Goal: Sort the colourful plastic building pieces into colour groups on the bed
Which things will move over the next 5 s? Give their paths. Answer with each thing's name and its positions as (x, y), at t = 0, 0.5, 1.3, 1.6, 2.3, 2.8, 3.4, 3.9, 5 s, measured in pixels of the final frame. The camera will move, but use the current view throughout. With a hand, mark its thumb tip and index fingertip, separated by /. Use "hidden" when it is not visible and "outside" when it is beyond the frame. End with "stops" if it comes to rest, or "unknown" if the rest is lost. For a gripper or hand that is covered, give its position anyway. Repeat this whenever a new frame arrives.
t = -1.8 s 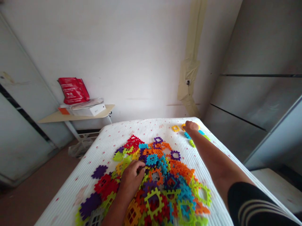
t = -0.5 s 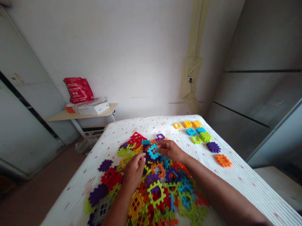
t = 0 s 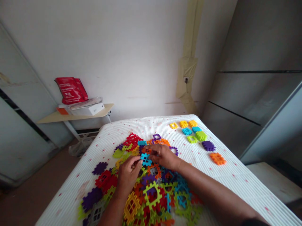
light blue window tile: (146, 159) (145, 158) (151, 145) (183, 127) (186, 130) stops
light blue window tile: hidden hidden hidden (154, 157) (154, 157) (154, 157) (154, 157) (150, 156) (141, 154)
left hand: (142, 161)/(142, 160) (140, 160)/(140, 165) (140, 160)/(141, 165) (142, 161)/(142, 164) (142, 161)/(141, 164) (141, 161)/(140, 155) (142, 163)/(143, 157) (141, 163)/(142, 157) (137, 158)/(134, 159)
right hand: (150, 158)/(144, 151) (151, 153)/(149, 152) (152, 152)/(150, 139) (183, 130)/(183, 124) (187, 133)/(187, 132) (181, 130)/(180, 128) (157, 155)/(154, 155) (156, 156)/(153, 157) (143, 164)/(146, 151)

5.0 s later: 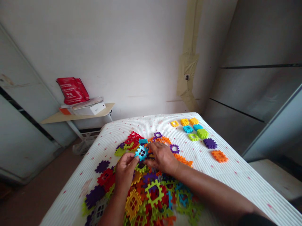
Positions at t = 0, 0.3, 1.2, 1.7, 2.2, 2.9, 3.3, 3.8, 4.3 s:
light blue window tile: (142, 153) (143, 152) (187, 127) stops
solid light blue tile: (143, 141) (143, 141) (143, 141) (143, 141) (143, 141) (138, 145) (137, 165) (141, 159) (155, 139)
left hand: (138, 156)/(135, 157) (140, 157)/(137, 158) (142, 157)/(141, 155) (143, 157)/(141, 156) (140, 156)/(140, 155) (131, 154)/(136, 154) (134, 156)/(134, 153) (136, 157)/(134, 153) (139, 156)/(137, 154)
right hand: (144, 162)/(147, 149) (144, 162)/(145, 149) (187, 129)/(191, 129) (187, 130)/(190, 130) (161, 139)/(158, 138) (150, 153)/(141, 148) (147, 169)/(142, 167) (148, 165)/(146, 156) (157, 145)/(158, 138)

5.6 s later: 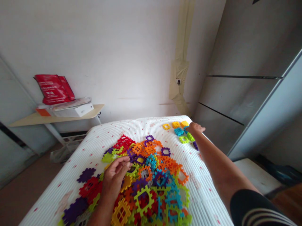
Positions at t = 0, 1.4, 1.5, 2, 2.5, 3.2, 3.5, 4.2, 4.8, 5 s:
left hand: (129, 163)/(127, 159) (131, 163)/(129, 160) (132, 163)/(130, 161) (132, 165)/(131, 161) (132, 164)/(132, 162) (135, 169)/(141, 160) (135, 170)/(141, 166) (131, 163)/(131, 157) (132, 162)/(128, 164) (132, 164)/(128, 164)
right hand: (187, 129)/(191, 127) (178, 130)/(177, 126) (171, 139)/(167, 136) (157, 170)/(147, 160) (158, 170)/(150, 158) (162, 164)/(154, 153) (161, 160)/(157, 150) (160, 158)/(156, 151) (137, 175)/(139, 157) (136, 172)/(138, 156)

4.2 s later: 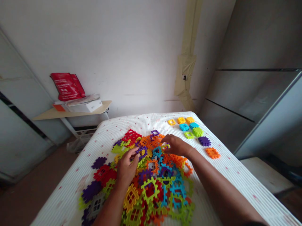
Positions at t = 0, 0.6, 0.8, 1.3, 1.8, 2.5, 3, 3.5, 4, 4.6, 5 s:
purple open frame tile: (142, 152) (143, 153) (143, 152) (195, 129) (206, 138) (204, 139) (204, 139) (198, 129) (194, 129) (205, 139) (204, 139)
left hand: (138, 154)/(137, 149) (139, 153)/(135, 154) (139, 154)/(135, 155) (139, 154)/(138, 152) stops
right hand: (165, 151)/(161, 144) (143, 164)/(146, 149) (143, 161)/(145, 148) (195, 132)/(197, 127) (207, 141)/(209, 140) (204, 141)/(208, 142) (205, 141)/(209, 141) (199, 133)/(201, 127) (195, 134)/(196, 128) (206, 141)/(209, 140) (204, 141)/(208, 141)

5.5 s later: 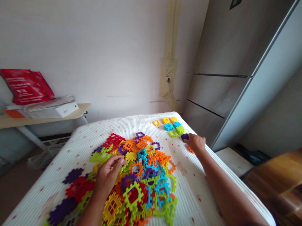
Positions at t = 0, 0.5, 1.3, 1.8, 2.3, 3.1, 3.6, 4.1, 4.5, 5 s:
light blue open frame tile: (143, 153) (143, 153) (143, 153) (146, 155) (158, 136) (159, 131) stops
solid yellow tile: (131, 157) (131, 157) (131, 157) (131, 157) (131, 157) (131, 157) (131, 157) (131, 157) (128, 156) (124, 154)
left hand: (122, 160)/(122, 158) (123, 160)/(123, 159) (124, 161)/(124, 160) (124, 162)/(124, 160) (124, 162)/(124, 160) (125, 161)/(124, 161) (123, 160)/(124, 160) (124, 166)/(133, 156) (125, 165)/(128, 164) (118, 157)/(117, 155)
right hand: (186, 139)/(189, 139) (176, 138)/(176, 135) (149, 160)/(145, 156) (150, 161)/(146, 153) (160, 140)/(160, 136) (159, 134)/(159, 134) (158, 132)/(157, 132) (156, 135)/(156, 136) (148, 140)/(146, 142) (132, 159)/(130, 148)

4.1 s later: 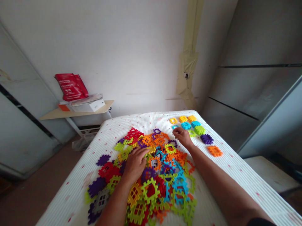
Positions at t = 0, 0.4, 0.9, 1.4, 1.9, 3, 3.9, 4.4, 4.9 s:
solid yellow tile: (150, 150) (148, 149) (144, 148) (146, 148) (193, 114) (192, 117) stops
left hand: (144, 158)/(151, 150) (144, 158)/(147, 157) (139, 150)/(138, 148) (143, 152)/(140, 153) (144, 153)/(144, 153) (144, 153)/(145, 153) (137, 154)/(141, 147) (145, 156)/(147, 153) (146, 156)/(148, 157)
right hand: (174, 133)/(173, 134) (165, 137)/(164, 138) (151, 153)/(149, 143) (145, 155)/(143, 144) (191, 117)/(195, 113) (190, 118)/(195, 115) (178, 119)/(177, 117) (157, 148)/(150, 152) (152, 151)/(145, 151)

